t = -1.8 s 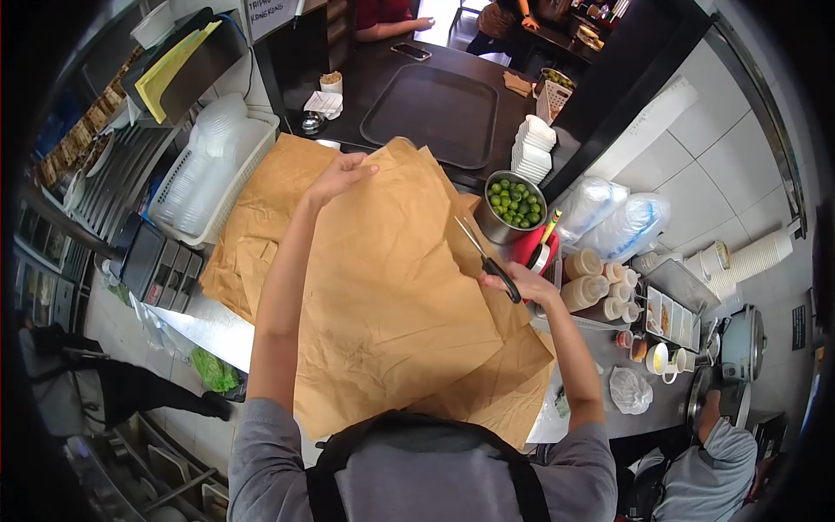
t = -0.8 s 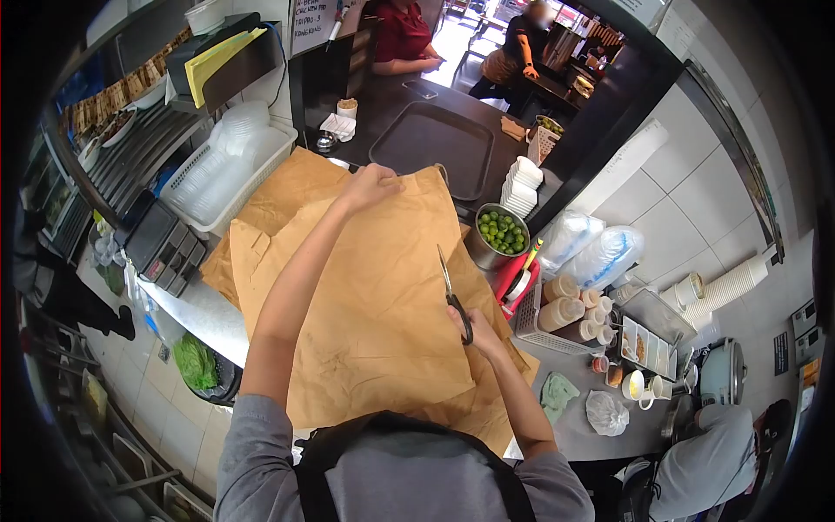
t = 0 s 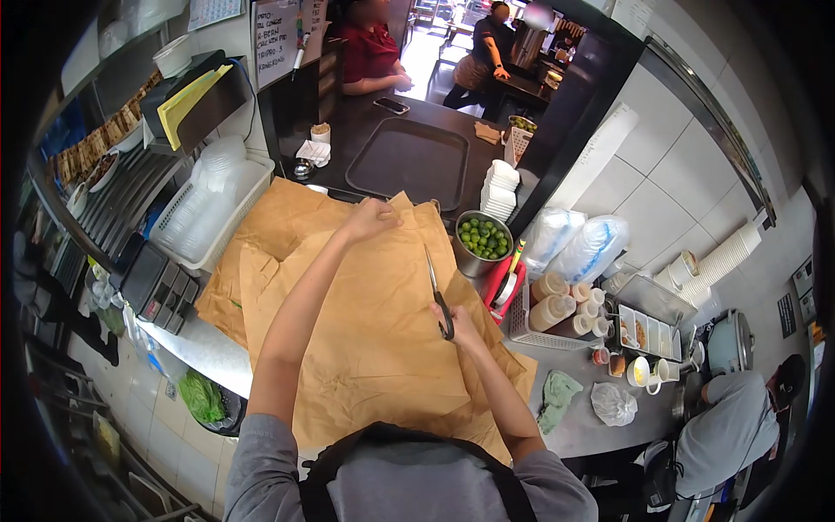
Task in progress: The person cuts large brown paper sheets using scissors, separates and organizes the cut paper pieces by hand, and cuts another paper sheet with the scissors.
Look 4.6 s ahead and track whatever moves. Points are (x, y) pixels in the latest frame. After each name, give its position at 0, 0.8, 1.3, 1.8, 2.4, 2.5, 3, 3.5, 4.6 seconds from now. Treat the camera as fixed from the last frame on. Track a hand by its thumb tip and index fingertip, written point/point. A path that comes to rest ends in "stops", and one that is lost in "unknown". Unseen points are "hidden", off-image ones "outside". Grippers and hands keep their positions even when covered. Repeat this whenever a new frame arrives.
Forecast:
black-handled scissors: (438, 298) (440, 284) (440, 281) (447, 294) (466, 261) (462, 260) (454, 294) (438, 345) (424, 367)
squarish brown paper sheet: (365, 326) (379, 319) (372, 327) (358, 327) (353, 314) (356, 309) (335, 323) (316, 331) (311, 326)
left hand: (399, 223)/(379, 223) (411, 242)/(390, 237) (425, 239)/(440, 231) (422, 223)/(438, 211) (237, 285)/(240, 275) (236, 300)/(242, 299) (239, 278)/(237, 280) (309, 277)/(308, 264) (388, 364)/(385, 363)
right hand: (431, 304)/(447, 327) (431, 284)/(434, 289) (433, 289)/(434, 293) (427, 298)/(436, 287) (438, 279)/(449, 266) (436, 273)/(449, 262) (425, 305)/(440, 295) (416, 356)/(424, 354) (421, 376)/(434, 392)

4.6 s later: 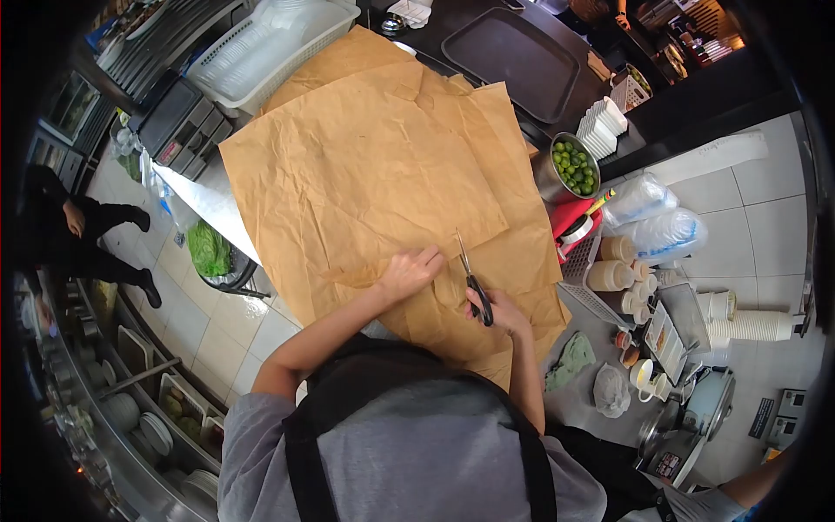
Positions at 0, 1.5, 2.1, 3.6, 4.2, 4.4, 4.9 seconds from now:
black-handled scissors: (472, 282) (473, 272) (475, 259) (486, 207) (490, 188) (494, 179) (512, 183)
squarish brown paper sheet: (359, 196) (382, 208) (392, 214) (395, 224) (396, 224) (398, 225) (397, 207)
left hand: (435, 265)/(433, 264) (447, 307)/(458, 296) (453, 313)/(459, 308) (458, 349)/(465, 342) (456, 351)/(467, 345) (454, 353)/(469, 348) (433, 346)/(444, 330)
right hand: (467, 292)/(471, 312) (466, 278)/(469, 299) (466, 262)/(480, 286) (479, 204)/(486, 232) (483, 181)/(489, 210) (483, 170)/(494, 197) (484, 196)/(506, 188)

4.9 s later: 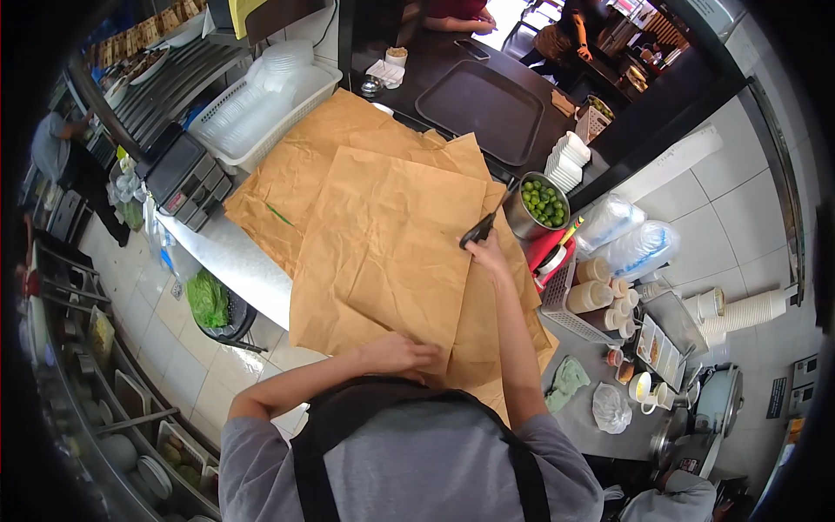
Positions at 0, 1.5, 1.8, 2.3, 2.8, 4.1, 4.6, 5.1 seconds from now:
black-handled scissors: (485, 224) (537, 263) (509, 311) (564, 317) (453, 282) hidden hidden hidden
squarish brown paper sheet: (385, 258) (365, 252) (353, 254) stops
brown paper strip: hidden hidden hidden (533, 249) (404, 259) (159, 439) (111, 304) (115, 218)
left hand: (424, 375)/(434, 360) (403, 214)/(404, 189) (481, 187)/(476, 159) (543, 153)/(534, 155) (400, 266)/(410, 259) (155, 444)/(156, 450) (103, 286)/(103, 288) unknown
right hand: (461, 239)/(481, 230) (512, 282)/(528, 276) (495, 322)/(520, 316) (526, 320)/(544, 309) (410, 303)/(424, 282) (314, 387)/(317, 393) (258, 390)/(263, 391) unknown

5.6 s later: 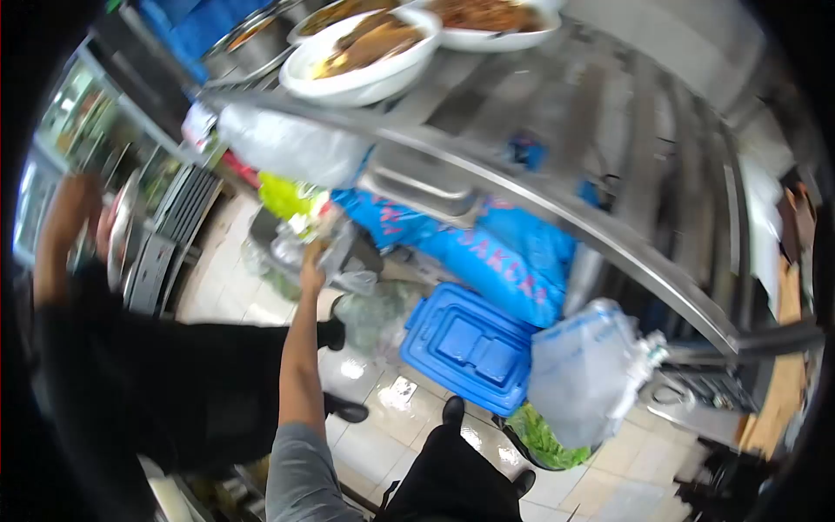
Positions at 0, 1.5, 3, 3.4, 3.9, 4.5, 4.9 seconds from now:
squarish brown paper sheet: (775, 382) (775, 382) (777, 374) (767, 371) (769, 371) (769, 363) (774, 370)
long brown paper with red and white label: (798, 372) (798, 372) (798, 372) (798, 372) (790, 355) (805, 343) (786, 333)
left hand: (333, 275)/(330, 262) (769, 457)/(776, 439) (766, 376)/(766, 375) (759, 392)/(758, 387) (755, 406)/(754, 400) (764, 389)/(762, 381) (766, 409)/(763, 400)

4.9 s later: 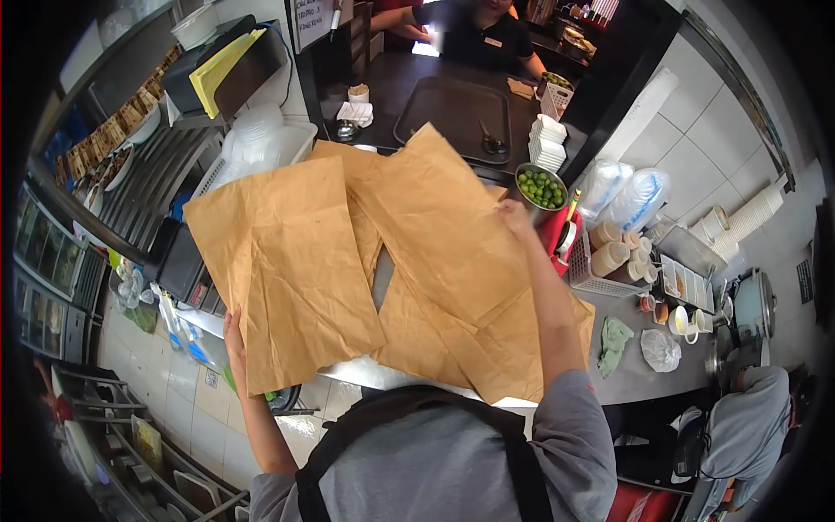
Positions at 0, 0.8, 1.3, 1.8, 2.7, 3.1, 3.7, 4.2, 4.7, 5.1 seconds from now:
squarish brown paper sheet: (287, 271) (291, 272) (283, 276) (287, 285) (270, 291) (256, 292) (214, 301) (174, 324) (210, 317) (239, 298)
long brown paper with red and white label: (444, 228) (435, 225) (505, 168) (480, 267) (458, 273) (467, 279) (442, 218) (423, 218) (443, 272) (445, 294)
left hand: (239, 307)/(241, 300) (241, 313)/(247, 306) (241, 318)/(247, 310) (248, 341)/(249, 327) (241, 343)/(235, 323) (228, 348)/(219, 329) (212, 372)/(207, 355) (208, 407)/(204, 393) (226, 377)/(223, 363) (236, 359)/(234, 346)
right hand: (495, 210)/(498, 211) (473, 212)/(485, 197) (560, 143)/(557, 132) (534, 239)/(532, 230) (505, 256)/(525, 234) (521, 254)/(515, 230) (509, 192)/(504, 162) (465, 170)/(461, 153) (493, 246)/(492, 227) (498, 287)/(513, 275)

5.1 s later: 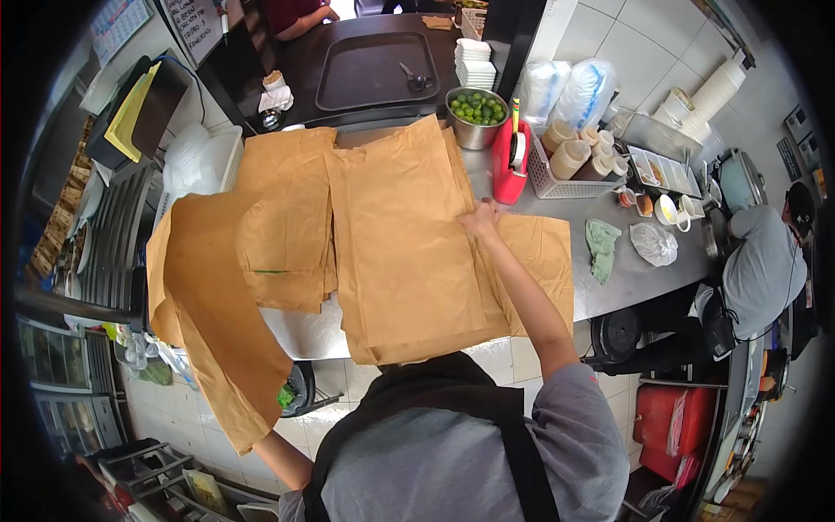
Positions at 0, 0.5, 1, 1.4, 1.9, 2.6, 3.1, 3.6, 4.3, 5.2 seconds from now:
squarish brown paper sheet: (211, 313) (240, 246) (289, 233) (261, 175) (261, 175) (261, 175) (261, 175) (261, 175) (261, 175) hidden
long brown paper with red and white label: (411, 241) (409, 223) (469, 127) (445, 76) (281, 203) (358, 194) (392, 211) (409, 217) (399, 209) (399, 209)
long plain brown paper sheet: (522, 274) (522, 274) (522, 274) (522, 274) (522, 274) (522, 274) (522, 274) (493, 285) (692, 250) (207, 268)
left hand: (230, 373)/(225, 361) (233, 304)/(231, 292) (258, 263)/(231, 244) (300, 228)/(272, 190) (258, 221)/(275, 204) (285, 303)/(279, 295) (292, 312)/(309, 312) (381, 312)/(375, 283) (385, 298)/(376, 268) (274, 300)/(287, 266)
right hand: (460, 218)/(473, 201) (463, 194)/(456, 172) (532, 90)/(523, 68) outside (294, 240)/(284, 225) (436, 121)/(417, 107) (534, 158)/(543, 141) (560, 293)/(570, 295) unknown

